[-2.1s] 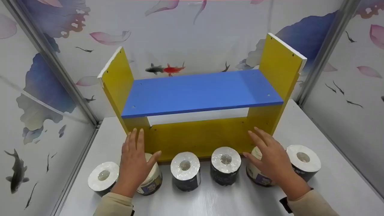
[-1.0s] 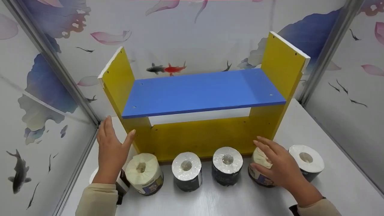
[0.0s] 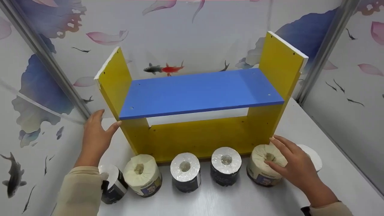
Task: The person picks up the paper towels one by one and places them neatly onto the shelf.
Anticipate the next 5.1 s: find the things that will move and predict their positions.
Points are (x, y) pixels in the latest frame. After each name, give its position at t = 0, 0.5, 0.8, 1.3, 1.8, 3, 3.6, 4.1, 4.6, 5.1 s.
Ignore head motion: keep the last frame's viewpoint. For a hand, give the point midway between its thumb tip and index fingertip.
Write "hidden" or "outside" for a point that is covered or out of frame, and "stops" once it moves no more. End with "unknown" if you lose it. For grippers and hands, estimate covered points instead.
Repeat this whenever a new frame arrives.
left hand: (116, 116) (118, 114) (119, 113) (122, 112) unknown
right hand: (270, 151) (287, 150) (295, 149) (305, 150) (312, 152) (308, 160) (307, 160) (307, 161) (306, 160) (306, 156)

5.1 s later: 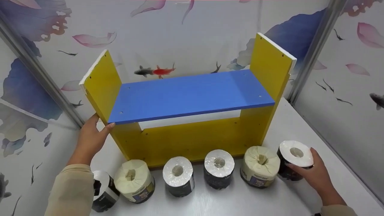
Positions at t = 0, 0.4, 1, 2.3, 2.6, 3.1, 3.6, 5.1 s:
black-wrapped paper roll: (294, 160) (296, 154) (299, 143) (288, 133) (285, 128) (276, 111) (264, 94) (248, 76)
right hand: (298, 155) (302, 149) (308, 137) (301, 125) (297, 119) (289, 101) (276, 85) (257, 65)

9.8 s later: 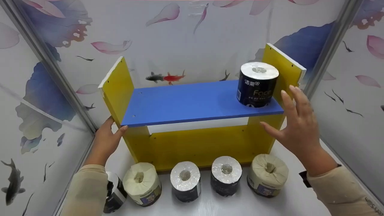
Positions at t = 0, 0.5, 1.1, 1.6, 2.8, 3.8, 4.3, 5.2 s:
right hand: (273, 109) (281, 126) (284, 137) (288, 145) (291, 161) (285, 169) (283, 170) (280, 172)

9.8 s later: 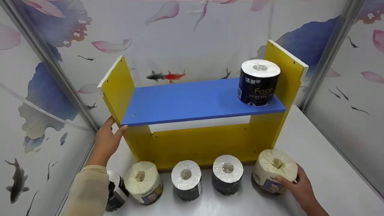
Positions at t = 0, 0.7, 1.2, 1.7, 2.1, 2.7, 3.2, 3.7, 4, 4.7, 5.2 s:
cream-wrapped paper roll: (274, 172) (276, 169) (276, 165) (274, 161) (272, 157) (272, 148) (270, 145) (269, 138) (266, 132) (258, 119) (248, 106)
right hand: (287, 167) (289, 165) (290, 161) (287, 157) (286, 153) (286, 144) (284, 140) (282, 133) (281, 126) (272, 112) (262, 97)

